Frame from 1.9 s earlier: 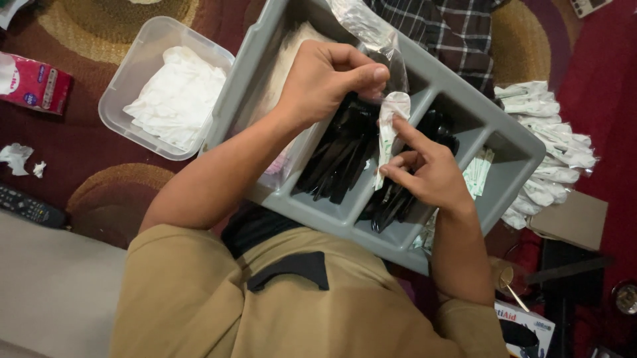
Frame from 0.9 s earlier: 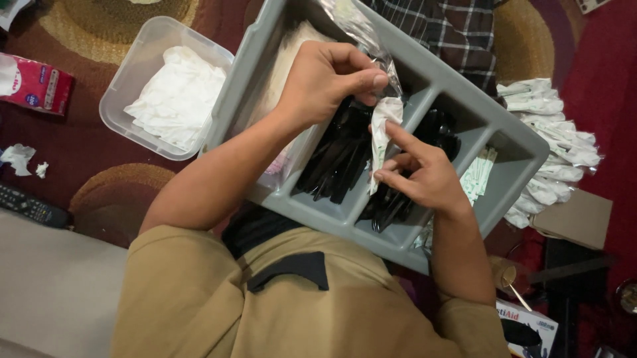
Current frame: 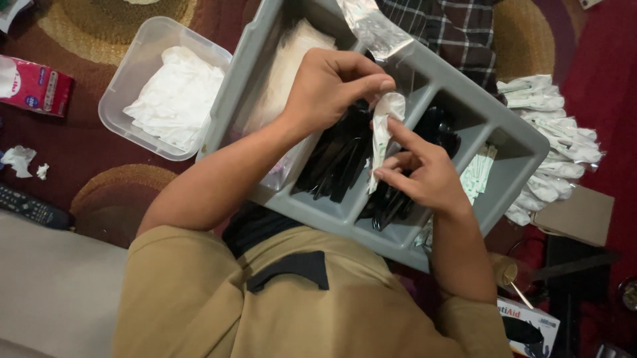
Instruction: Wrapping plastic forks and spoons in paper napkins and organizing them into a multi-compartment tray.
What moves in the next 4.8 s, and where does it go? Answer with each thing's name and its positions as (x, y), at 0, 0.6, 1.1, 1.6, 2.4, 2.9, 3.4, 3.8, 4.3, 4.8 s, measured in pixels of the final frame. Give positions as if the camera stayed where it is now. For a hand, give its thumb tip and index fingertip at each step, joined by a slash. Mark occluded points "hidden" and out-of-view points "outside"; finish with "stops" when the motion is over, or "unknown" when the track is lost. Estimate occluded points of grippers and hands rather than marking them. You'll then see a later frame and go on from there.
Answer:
napkin-wrapped cutlery bundle: (383, 133) (395, 124) (396, 120) (395, 120) (393, 114) (388, 75) (390, 71) (403, 78) (381, 76) (380, 72)
clear plastic sleeve: (382, 42) (394, 49) (388, 48) (398, 51) (401, 64) (391, 61) (392, 61) (402, 65) (380, 64) (382, 72)
left hand: (393, 81)/(388, 85) (392, 99)/(392, 100) (383, 116)/(382, 110) (382, 127)/(390, 117) (398, 132)/(394, 112) (399, 101)/(387, 89) (400, 101)/(392, 82) (394, 113)/(417, 83) (388, 76)/(379, 47) (387, 73)/(390, 52)
right hand: (380, 172)/(388, 122) (388, 162)/(406, 114) (389, 158)/(414, 108) (388, 158)/(404, 120) (386, 153)/(408, 120) (383, 146)/(406, 122) (394, 136)/(393, 140) (403, 148)/(392, 146) (396, 134)/(399, 136) (389, 137)/(390, 142)

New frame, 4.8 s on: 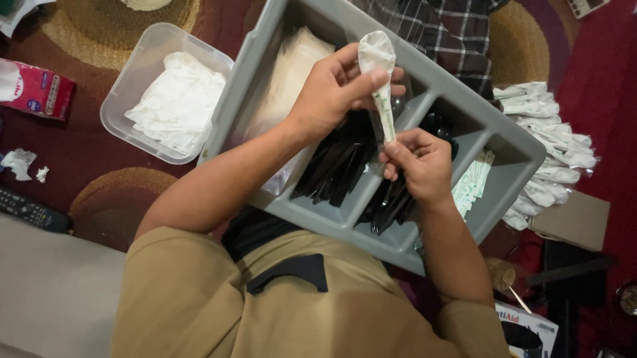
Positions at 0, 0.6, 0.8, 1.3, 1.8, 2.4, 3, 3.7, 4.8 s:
napkin-wrapped cutlery bundle: (379, 78) (381, 67) (382, 68) (387, 60) (407, 104) (414, 147) (418, 177) (429, 131) (556, 170)
clear plastic sleeve: (381, 78) (383, 75) (384, 78) (388, 72) (398, 123) (407, 160) (412, 187) (418, 146) (551, 174)
left hand: (386, 78)/(388, 59) (394, 98)/(391, 81) (396, 99)/(393, 80) (402, 112)/(402, 91) (399, 156)/(404, 133) (395, 187)/(398, 177) (393, 204)/(394, 200) (384, 163)/(387, 151) (415, 162)/(417, 155)
right hand: (388, 141)/(389, 147) (393, 148)/(404, 129) (391, 150)/(409, 124) (389, 144)/(414, 118) (478, 161)/(451, 112) (491, 118)/(490, 108) (476, 121)/(472, 131) (458, 177)/(447, 131) (554, 173)/(580, 167)

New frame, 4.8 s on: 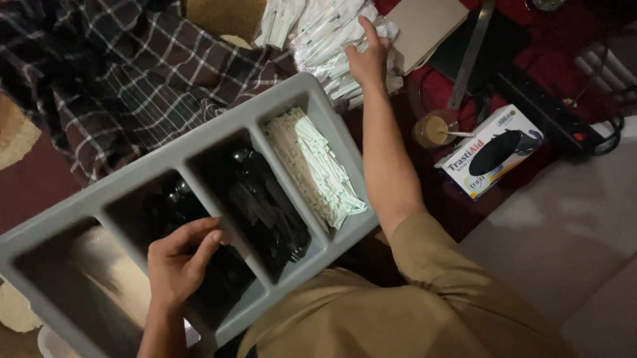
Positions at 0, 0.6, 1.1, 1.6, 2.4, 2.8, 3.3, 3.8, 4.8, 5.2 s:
gray four-compartment cutlery tray: (199, 229) (199, 229) (244, 218) (241, 181) (215, 249) (209, 246) (160, 290) stops
white paper napkin: hidden hidden hidden (125, 345) outside (31, 312) (141, 258) (199, 129) (211, 119) (190, 131)
black plastic fork and spoon: hidden hidden hidden hidden hidden hidden hidden hidden (238, 166) (208, 200)
left hand: (219, 234)/(220, 223) (199, 250)/(198, 242) outside (119, 350)/(125, 349) outside outside (69, 237)/(78, 240) (149, 256)/(147, 252) (237, 180)/(243, 187) (204, 200)/(206, 201)
right hand: (351, 46)/(358, 18) (239, 119)/(228, 101) (242, 118)/(257, 111) (242, 88)/(275, 89) (174, 148)/(209, 140) (181, 153)/(179, 139) (166, 250)/(123, 212) (209, 124)/(183, 104) (221, 93)/(199, 79) (210, 115)/(177, 89)

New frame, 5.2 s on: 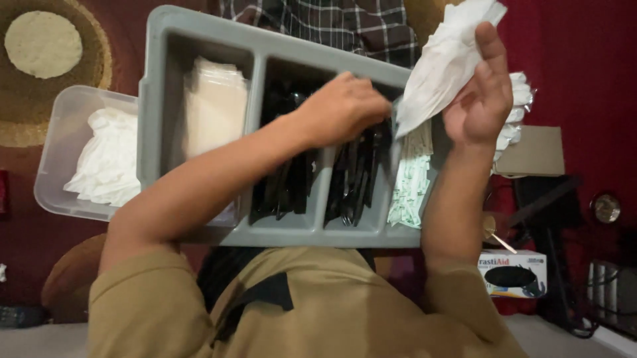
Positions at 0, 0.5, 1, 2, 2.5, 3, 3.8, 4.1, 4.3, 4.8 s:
white paper napkin: (445, 62) (382, 85) (369, 88) (375, 99) (379, 93) (364, 101) (371, 97) (369, 100) (372, 101) (366, 91)
black plastic fork and spoon: (383, 117) (356, 110) (356, 114) (366, 111) (364, 107) (357, 104) (359, 99) (362, 97) (359, 107) (354, 99)
left hand: (382, 115)/(380, 116) (368, 90)/(362, 84) (365, 86)/(350, 63) (363, 132)/(357, 106) (360, 126)/(360, 104) (359, 117)/(359, 101) (363, 114)/(359, 92) (366, 117)/(364, 92) (367, 116)/(365, 92) (361, 109)/(351, 91)
right hand: (482, 66)/(484, 28) (388, 112)/(393, 61) (363, 99)/(384, 63) (387, 88)/(410, 45) (406, 91)/(422, 44) (391, 115)/(388, 90) (403, 99)/(419, 46) (406, 109)/(390, 68) (399, 108)/(382, 75) (381, 110)/(369, 78)

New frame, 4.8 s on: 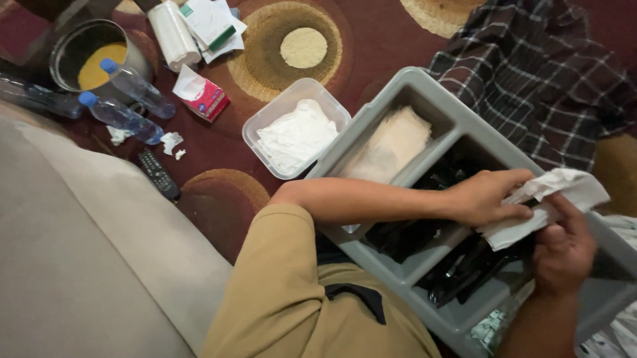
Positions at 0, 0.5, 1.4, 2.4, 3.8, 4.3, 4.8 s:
white paper napkin: (545, 205) (552, 199) (525, 204) (516, 209) (511, 203) (501, 213) (548, 207)
black plastic fork and spoon: (527, 204) (522, 208) (511, 216) (509, 214) (506, 212) (493, 223) (533, 212)
left hand: (531, 215)/(529, 196) (535, 199)/(519, 186) (524, 172)/(521, 173) (517, 187)/(533, 160) (528, 176)/(521, 174) (535, 193)/(532, 191) (528, 211)/(530, 187)
right hand: (554, 227)/(552, 196) (542, 217)/(556, 194) (505, 217)/(521, 201) (498, 219)/(512, 202) (501, 217)/(519, 209) (488, 223)/(500, 209) (525, 212)/(563, 194)

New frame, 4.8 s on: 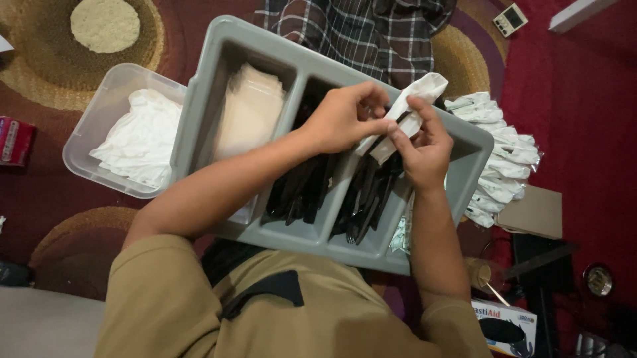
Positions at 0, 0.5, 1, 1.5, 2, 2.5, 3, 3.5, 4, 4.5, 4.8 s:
white paper napkin: (405, 115) (407, 115) (406, 114) (423, 106) (429, 108) (432, 104) (443, 100) (448, 94) (557, 109) (514, 102) (531, 111)
left hand: (391, 126)/(386, 103) (386, 130)/(386, 128) (384, 139)/(374, 134) (396, 142)/(399, 138) (397, 139)/(393, 138) (386, 120)/(391, 113) (396, 132)/(399, 130) (402, 125)/(395, 132) (414, 172)/(414, 163) (437, 177)/(429, 184) (441, 183)/(432, 189)
right hand: (391, 127)/(413, 98) (402, 124)/(417, 94) (388, 129)/(412, 97) (401, 119)/(427, 93) (414, 115)/(440, 94) (417, 117)/(449, 92) (416, 117)/(460, 90) (406, 118)/(462, 82) (521, 113)/(589, 105) (493, 107)/(532, 92) (495, 120)/(541, 103)

